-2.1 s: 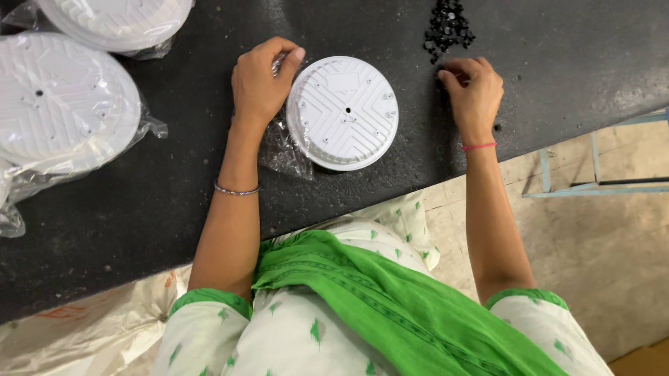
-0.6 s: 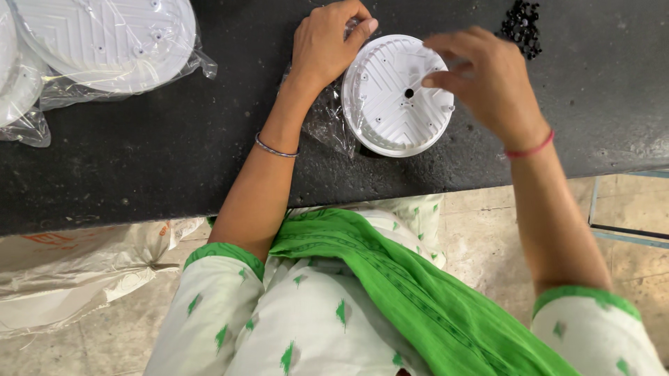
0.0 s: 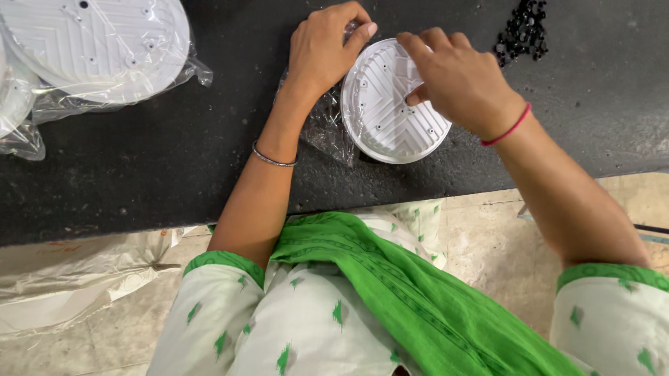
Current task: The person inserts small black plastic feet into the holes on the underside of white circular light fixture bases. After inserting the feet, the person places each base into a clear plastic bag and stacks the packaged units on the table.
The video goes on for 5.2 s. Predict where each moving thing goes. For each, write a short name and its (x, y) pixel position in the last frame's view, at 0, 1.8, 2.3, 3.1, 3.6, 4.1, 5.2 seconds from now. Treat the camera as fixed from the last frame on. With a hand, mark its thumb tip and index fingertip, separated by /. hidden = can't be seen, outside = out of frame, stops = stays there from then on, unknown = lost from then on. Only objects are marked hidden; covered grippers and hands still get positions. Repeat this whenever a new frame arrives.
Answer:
white round fixture base: hidden (402, 106) (402, 106) (411, 77) (396, 97) stops
clear plastic bag: (326, 125) (324, 109) (321, 113) (332, 126) (338, 139) (338, 140) (333, 143)
small black plastic foot: hidden hidden hidden hidden hidden (501, 70) (410, 96)
left hand: (374, 25)/(365, 22) (351, 19)/(361, 4) (349, 21)/(356, 8) outside/(365, 24) (399, 49)/(361, 51) (397, 49)/(362, 51) (393, 50)/(357, 51)

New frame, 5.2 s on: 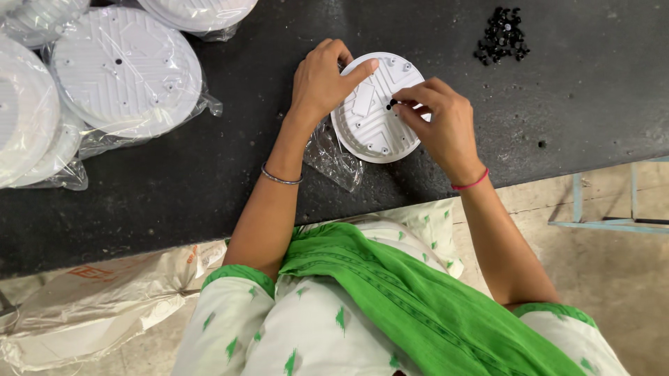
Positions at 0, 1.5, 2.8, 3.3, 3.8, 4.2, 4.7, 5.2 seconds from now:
white round fixture base: (201, 7) (201, 7) (201, 7) (201, 7) (201, 7) (201, 7) (201, 7) outside
clear plastic bag: (331, 155) (331, 157) (337, 156) (357, 118) (355, 115) (408, 106) (482, 151) hidden
clear plastic bag: (201, 13) (201, 13) (201, 13) (201, 13) (201, 13) (201, 13) (201, 13) outside
small black plastic foot: (393, 102) hidden (395, 118) hidden hidden hidden hidden hidden
left hand: (375, 65)/(345, 71) (373, 67)/(342, 72) (384, 59)/(367, 57) (368, 47)/(356, 30) (350, 33)/(340, 18) (371, 64)/(371, 56) (389, 100)/(400, 82) outside
right hand: (399, 108)/(397, 96) (392, 112)/(384, 44) (447, 100)/(434, 99) unknown

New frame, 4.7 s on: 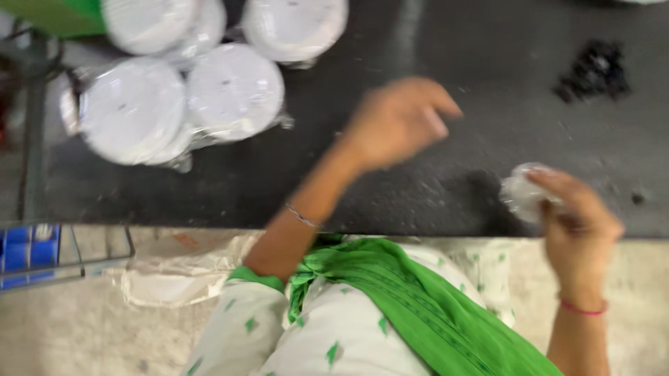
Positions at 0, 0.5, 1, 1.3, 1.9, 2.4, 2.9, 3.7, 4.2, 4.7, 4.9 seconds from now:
white round fixture base: (297, 19) (313, 17) (376, 78) (411, 108) (408, 107) (433, 135) (427, 144) (337, 165) (334, 172) (343, 167) (348, 167)
white round fixture base: hidden hidden hidden hidden hidden hidden (422, 161) (353, 165) (348, 172) (365, 167) (370, 168)
clear plastic bag: (297, 24) (313, 23) (378, 75) (414, 104) (410, 106) (437, 135) (426, 152) (341, 165) (337, 174) (354, 166) (361, 166)
left hand: (427, 128)/(440, 113) (325, 18)/(307, 5) (375, 88)/(354, 53) (416, 122)/(389, 83) (414, 123)/(390, 83) (414, 145)/(402, 123) (346, 119)/(342, 106) (353, 174)/(335, 134) (329, 178)/(327, 174) (282, 153)/(281, 156) (303, 150)/(302, 152)
right hand: (548, 202)/(536, 175) (592, 265)/(581, 254) (513, 197)/(508, 197) (496, 192)/(494, 192) (495, 187)/(494, 187) (566, 265)/(548, 266) (522, 154)/(501, 147) (361, 177)/(358, 138) (351, 180)/(351, 169) (428, 161)/(427, 160) (446, 150)/(448, 148)

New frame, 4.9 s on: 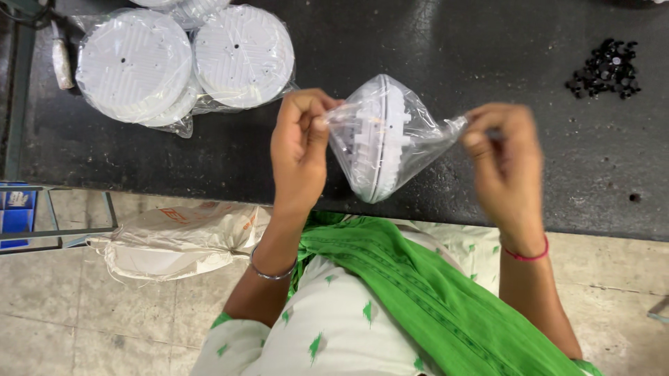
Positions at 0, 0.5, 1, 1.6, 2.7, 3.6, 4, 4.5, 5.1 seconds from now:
white round fixture base: (368, 138) (404, 131) (431, 136) (414, 135) (477, 122) (461, 129) stops
white round fixture base: (393, 139) hidden hidden hidden (466, 128) (452, 134) stops
clear plastic bag: (385, 136) (409, 131) (453, 147) (432, 140) (399, 126) (378, 118) (372, 121) stops
small black plastic foot: hidden hidden hidden hidden hidden (587, 92) (574, 84) (461, 124) (461, 125)
left hand: (326, 114)/(325, 116) (439, 110)/(440, 110) (452, 110)/(445, 97) (371, 94)/(369, 98) (427, 92)/(417, 83) (427, 76)/(417, 71) (422, 77)/(416, 61) stops
right hand: (472, 127)/(474, 124) (455, 161)/(445, 134) (516, 166)/(526, 147) (470, 143)/(465, 142) (527, 149)/(523, 142) (587, 99)/(598, 86) (578, 87)/(584, 75) (467, 127)/(466, 119) (468, 132)/(465, 122)

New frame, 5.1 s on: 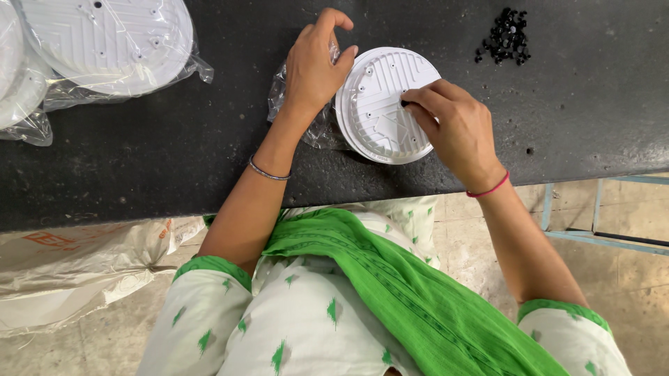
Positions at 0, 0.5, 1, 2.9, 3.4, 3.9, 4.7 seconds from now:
left hand: (355, 49)/(345, 25) (353, 51)/(349, 27) (356, 49)/(353, 21) (353, 38)/(363, 31) (354, 38)/(362, 31) (354, 43)/(362, 32) (359, 30)/(359, 28)
right hand: (412, 109)/(408, 99) (404, 109)/(416, 38) (402, 104)/(403, 43) unknown

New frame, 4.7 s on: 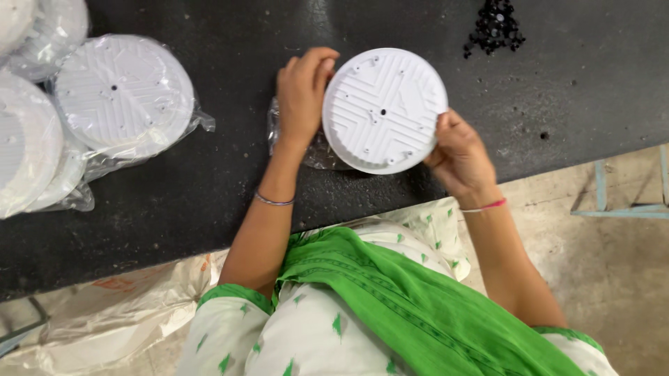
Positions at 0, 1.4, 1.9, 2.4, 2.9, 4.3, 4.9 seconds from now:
clear plastic bag: (306, 138) (313, 137) (312, 146) (313, 145) (313, 145) (313, 144) (319, 144)
small black plastic foot: hidden (462, 62) (387, 97) (378, 102) (378, 102) hidden (385, 114)
left hand: (332, 60)/(333, 57) (359, 88)/(341, 68) (357, 88)/(337, 68) (359, 88)/(339, 70) (359, 88)/(339, 71) (356, 89)/(338, 70) (363, 90)/(349, 67)
right hand: (438, 115)/(432, 114) (465, 67)/(474, 59) (396, 101)/(395, 88) (383, 108)/(381, 96) (383, 108)/(383, 96) (380, 109)/(357, 45) (433, 87)/(421, 84)

